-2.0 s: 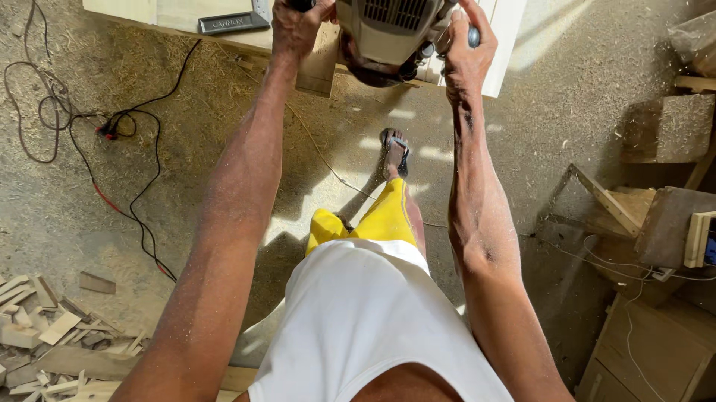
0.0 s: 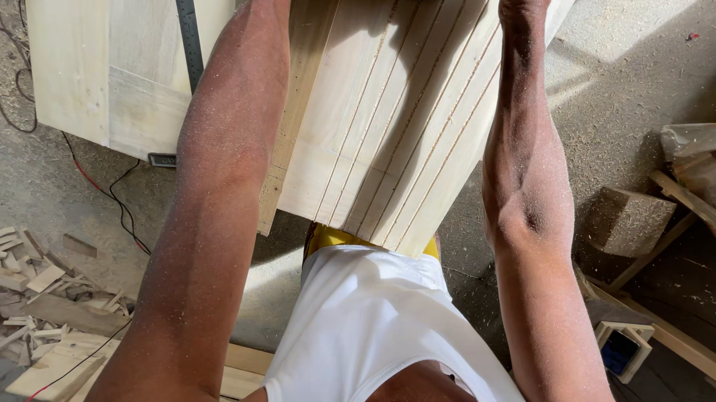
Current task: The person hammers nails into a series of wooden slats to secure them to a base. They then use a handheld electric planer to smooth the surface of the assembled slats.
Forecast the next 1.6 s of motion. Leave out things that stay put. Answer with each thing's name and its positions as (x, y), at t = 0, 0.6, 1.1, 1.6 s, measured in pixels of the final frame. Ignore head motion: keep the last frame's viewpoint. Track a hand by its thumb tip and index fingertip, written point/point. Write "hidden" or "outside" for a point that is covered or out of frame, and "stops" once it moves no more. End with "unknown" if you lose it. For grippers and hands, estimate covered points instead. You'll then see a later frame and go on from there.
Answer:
gray electric router with black knobs: hidden hidden (373, 38) (370, 22)

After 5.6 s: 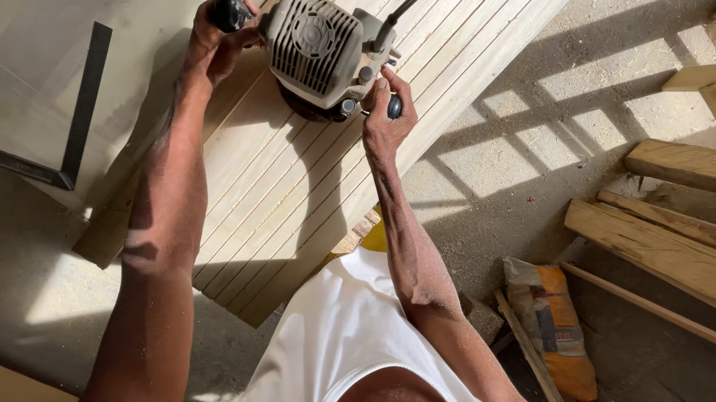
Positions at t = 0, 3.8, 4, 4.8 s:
gray electric router with black knobs: (321, 54) outside outside outside
right hand: (382, 78)/(380, 64) outside outside outside

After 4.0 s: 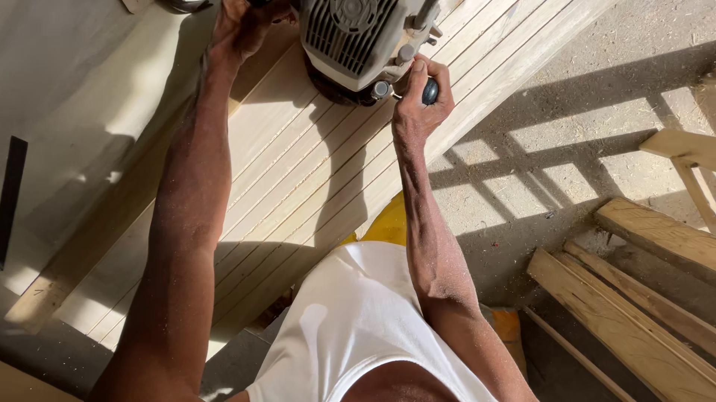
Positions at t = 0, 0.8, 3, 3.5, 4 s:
gray electric router with black knobs: (356, 39) outside hidden hidden outside
left hand: (305, 2)/outside outside unknown
right hand: (423, 54)/(412, 52) (447, 35)/(439, 34) unknown

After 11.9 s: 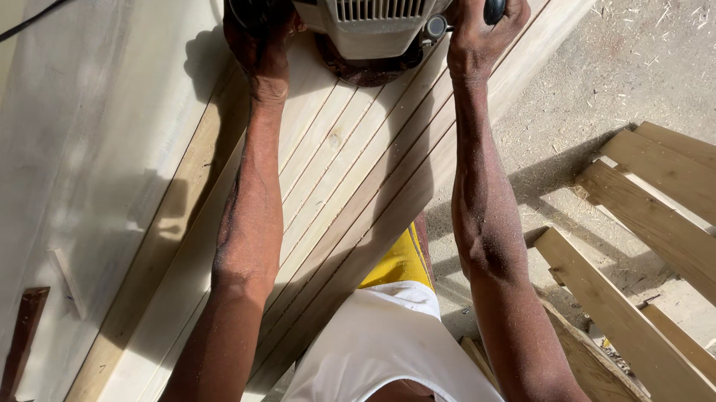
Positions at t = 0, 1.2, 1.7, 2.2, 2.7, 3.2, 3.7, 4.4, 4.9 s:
gray electric router with black knobs: (373, 25) (320, 97) outside (149, 69) (91, 10) (30, 66) stops
claw hammer with brown wooden handle: (21, 344) (21, 344) (21, 344) (21, 344) (21, 344) (21, 344) (21, 344) (5, 378) outside
left hand: (290, 3)/outside (254, 95)/(236, 90) unknown
right hand: outside (402, 49)/(398, 87) outside/(366, 11) (198, 7)/(206, 28) outside (224, 162)/(218, 147) (129, 257)/(121, 257) (63, 270)/(75, 254) outside

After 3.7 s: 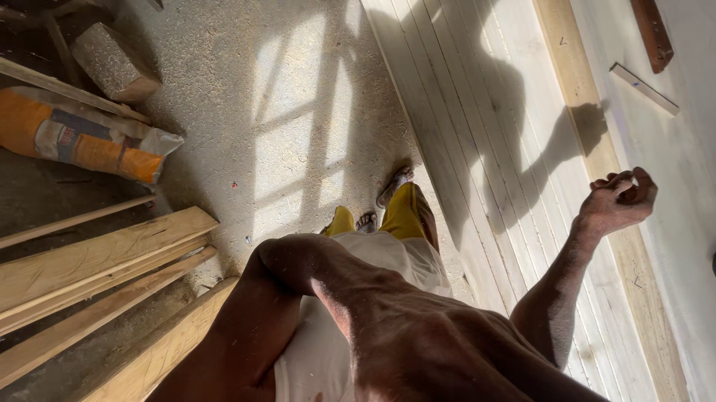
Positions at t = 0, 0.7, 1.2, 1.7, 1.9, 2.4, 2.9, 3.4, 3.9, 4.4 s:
claw hammer with brown wooden handle: (651, 31) outside outside outside outside outside outside (484, 25) (515, 2) outside
left hand: outside (560, 25)/outside outside outside outside outside outside outside outside outside
right hand: (630, 181)/(632, 170) (629, 51)/(627, 70) outside outside outside outside (473, 8)/(447, 12) (459, 24)/(456, 27) outside/(462, 17) outside

